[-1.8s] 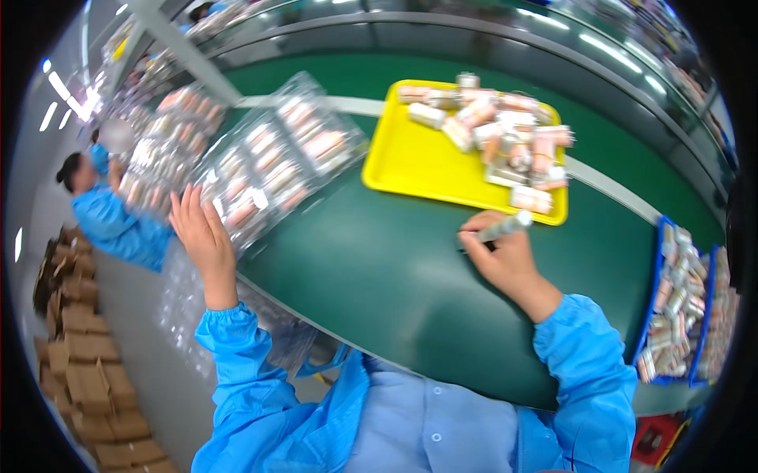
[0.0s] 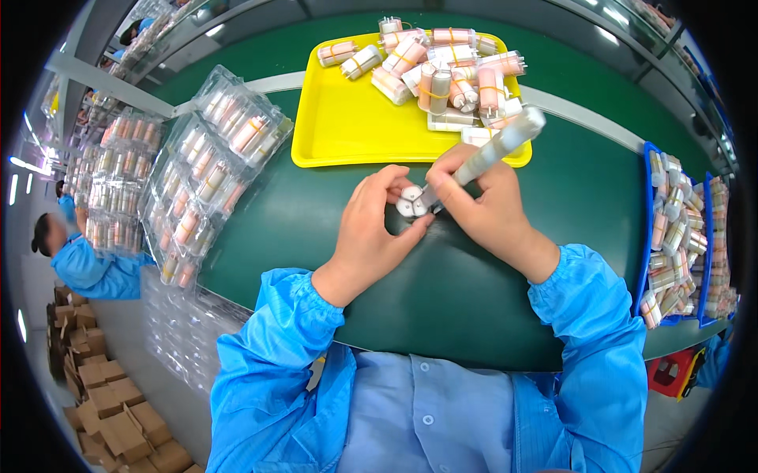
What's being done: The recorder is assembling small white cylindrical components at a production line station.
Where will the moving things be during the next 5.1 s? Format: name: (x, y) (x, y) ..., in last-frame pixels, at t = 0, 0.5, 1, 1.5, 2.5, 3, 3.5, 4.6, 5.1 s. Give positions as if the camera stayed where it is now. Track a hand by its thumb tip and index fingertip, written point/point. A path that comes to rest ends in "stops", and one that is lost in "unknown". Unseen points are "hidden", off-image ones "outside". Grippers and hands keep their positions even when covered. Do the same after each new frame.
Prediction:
tape-wrapped utility knife: (483, 158) (471, 156) (476, 149) (489, 139) (456, 183) (440, 185) (480, 168) (464, 168) (466, 167)
banded bundle of grey and white cylinders: (361, 61) (361, 61) (361, 61) (361, 61) (361, 61) (369, 58) (388, 196) (395, 207) (401, 213)
left hand: (419, 218)/(404, 170) (415, 220)/(405, 167) (416, 222)/(409, 164) (403, 206)/(395, 167) (159, 222)/(152, 203) (354, 70)/(349, 55) (393, 206)/(389, 172) (406, 224)/(387, 181) (409, 233)/(392, 177)
right hand: (434, 179)/(437, 176) (428, 179)/(431, 174) (427, 172)/(429, 169) (435, 155)/(434, 151) (419, 201)/(425, 195) (409, 206)/(416, 197) (427, 180)/(431, 175) (414, 191)/(417, 186) (415, 192)/(418, 188)

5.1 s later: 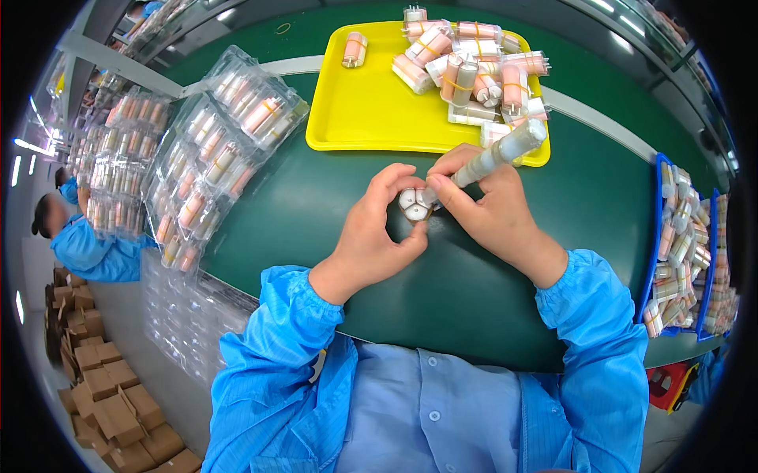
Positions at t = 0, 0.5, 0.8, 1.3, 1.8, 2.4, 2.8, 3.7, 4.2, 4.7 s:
tape-wrapped utility knife: (487, 161) (496, 155) (485, 153) (499, 142) (479, 169) (479, 172) (473, 174) (496, 161) (495, 152) (492, 155)
banded bundle of grey and white cylinders: (416, 203) (415, 199) (418, 199) (412, 190) (298, 176) (156, 201) hidden hidden hidden hidden
banded bundle of pink cylinders: (354, 50) (354, 50) (354, 50) (354, 50) (354, 50) (354, 50) (354, 50) (418, 189) (416, 188) (421, 194)
left hand: (423, 225)/(410, 167) (417, 219)/(409, 168) (417, 223)/(410, 167) (417, 207)/(402, 163) (279, 181)/(276, 138) (156, 203)/(153, 195) (294, 66)/(290, 57) (423, 207)/(410, 160) (421, 205)/(411, 164) (430, 217)/(419, 167)
right hand: (434, 183)/(437, 179) (441, 174)/(441, 169) (436, 175)/(439, 170) (449, 153)/(448, 152) (441, 178)/(446, 178) (441, 180)/(446, 175) (435, 184)/(442, 177) (443, 174)/(446, 168) (445, 167)/(447, 163) (442, 175)/(444, 171)

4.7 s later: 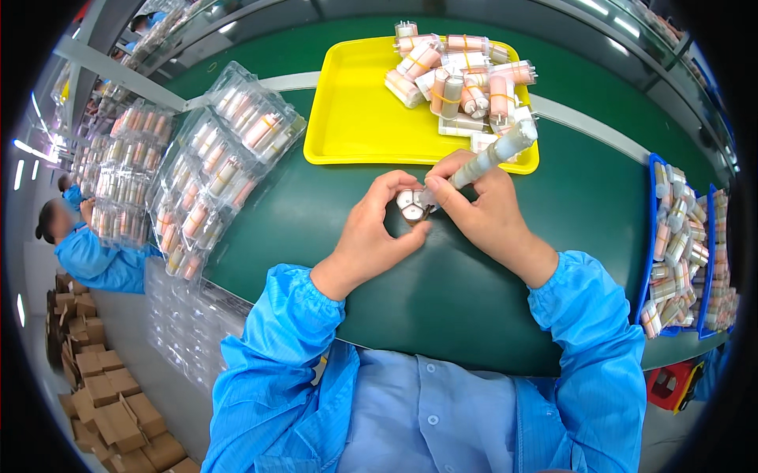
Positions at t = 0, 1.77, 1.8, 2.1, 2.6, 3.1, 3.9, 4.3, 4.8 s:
tape-wrapped utility knife: (480, 164) (465, 181) (464, 181) (473, 185) (450, 184) (472, 171) (470, 185) (483, 169) (473, 176)
banded bundle of pink cylinders: (413, 205) (147, 199) (147, 199) hidden hidden hidden hidden hidden hidden
banded bundle of grey and pink cylinders: (447, 95) (447, 95) (447, 95) (447, 95) (447, 95) (393, 172) (411, 219) stops
left hand: (423, 226)/(411, 178) (149, 196)/(148, 178) (152, 200)/(152, 183) (173, 190)/(166, 183) (368, 75)/(364, 54) (392, 186)/(393, 146) (414, 236)/(411, 197) (413, 236)/(400, 180) (413, 230)/(401, 178)
right hand: (432, 185)/(434, 182) (436, 190)/(441, 188) (434, 191)/(440, 188) (435, 194)/(440, 190) (424, 198)/(433, 194) (430, 187)/(436, 183) (420, 204)/(428, 199) (431, 191)/(434, 186) (427, 198)/(429, 194)

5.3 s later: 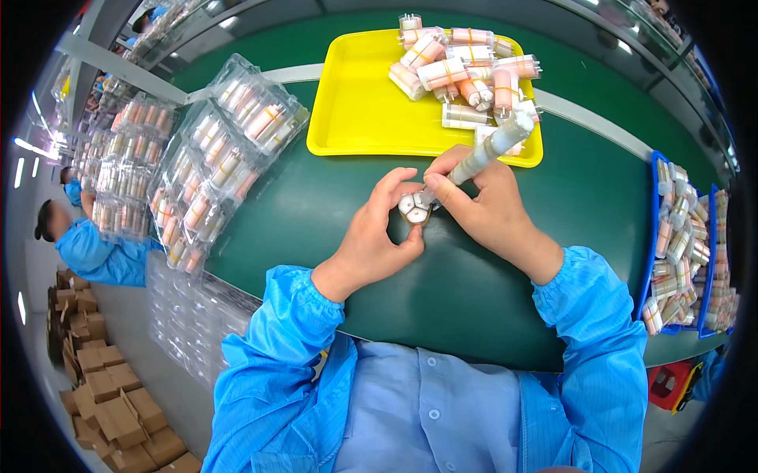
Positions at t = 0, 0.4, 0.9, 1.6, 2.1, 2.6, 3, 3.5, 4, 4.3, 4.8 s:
tape-wrapped utility knife: (477, 160) (492, 152) (471, 176) (477, 179) (476, 171) (467, 165) (446, 171) (493, 166) (532, 167) (522, 165) (528, 158)
banded bundle of grey and pink cylinders: (416, 207) (407, 195) (290, 152) (163, 184) hidden hidden hidden hidden hidden hidden hidden
banded bundle of white and pink cylinders: (442, 73) (442, 73) (442, 73) (442, 73) (442, 73) (442, 73) (442, 73) (413, 115) (453, 196) stops
left hand: (420, 230)/(411, 171) (411, 211)/(398, 169) (281, 158)/(274, 126) (173, 174)/(168, 173) (148, 242)/(153, 239) (251, 341)/(243, 333) (373, 113)/(369, 95) (425, 138)/(415, 97) (451, 217)/(457, 180) (462, 216)/(455, 178) (447, 224)/(451, 164)
right hand: (432, 181)/(433, 175) (440, 167)/(441, 163) (437, 188)/(443, 185) (447, 190)/(452, 188) (440, 186)/(444, 184) (432, 183)/(438, 180) (423, 193)/(431, 187) (447, 181)/(452, 176) (474, 177)/(480, 172) (468, 179)/(475, 175) (476, 172)/(480, 170)

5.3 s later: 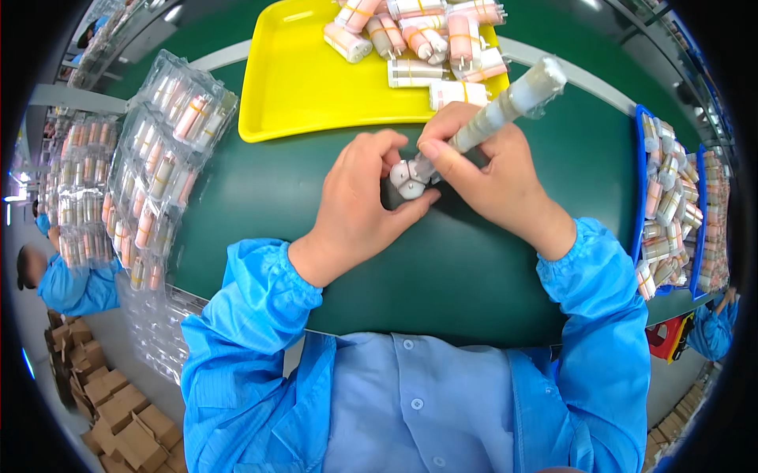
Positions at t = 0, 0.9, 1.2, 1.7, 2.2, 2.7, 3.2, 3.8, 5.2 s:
tape-wrapped utility knife: (489, 121) (513, 106) (466, 161) (456, 148) (512, 130) (494, 135) (505, 129) (496, 132) (466, 146)
banded bundle of white and pink cylinders: (410, 179) (383, 169) (249, 151) (241, 161) stops
banded bundle of grey and white cylinders: (416, 73) (416, 73) (416, 73) (426, 73) (405, 177) (408, 183) (410, 181) (405, 183) hidden
left hand: (419, 196)/(402, 138) (396, 176)/(378, 140) (270, 154)/(248, 129) (410, 87)/(413, 49) (407, 198)/(406, 152) (408, 202)/(413, 159) (409, 202)/(399, 136) (413, 199)/(398, 138) (282, 168)/(254, 137)
right hand: (429, 150)/(430, 143) (437, 128)/(435, 128) (420, 181)/(425, 175) (416, 175)/(422, 169) (445, 143)/(447, 139) (430, 157)/(434, 151) (438, 149)/(438, 144) (434, 153)/(435, 148) (417, 169)/(423, 163)

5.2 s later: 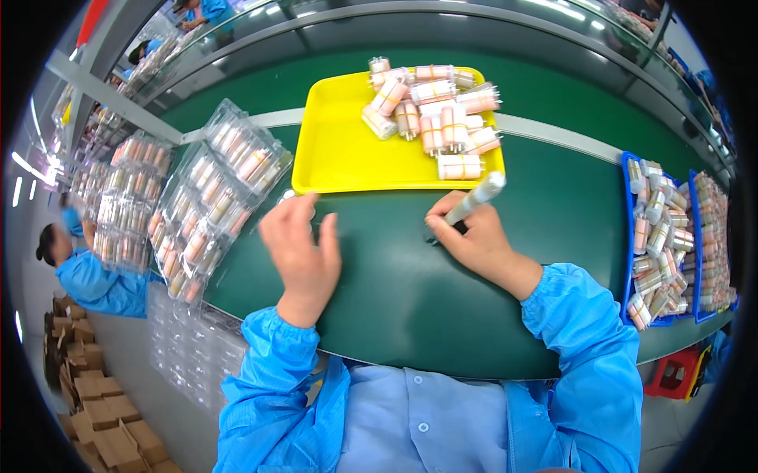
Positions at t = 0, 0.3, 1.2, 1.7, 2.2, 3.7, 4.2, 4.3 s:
tape-wrapped utility knife: (467, 206) (454, 210) (482, 203) (491, 195) (479, 200) stops
banded bundle of pink and white cylinders: (454, 125) (452, 117) (417, 231) (418, 229) (420, 234) (280, 252) hidden hidden
left hand: (327, 214)/(310, 187) (459, 143)/(437, 124) (426, 250)/(420, 216) (423, 247)/(414, 204) (428, 248)/(417, 202) (294, 247)/(261, 224) (303, 205)/(287, 180) (297, 202)/(283, 179)
right hand: (429, 224)/(434, 220) (423, 231)/(429, 224) (434, 217)/(439, 213) (441, 210)/(442, 207) (435, 217)/(438, 214) (437, 214)/(441, 214) (445, 212)/(449, 214) (445, 213)/(450, 214)

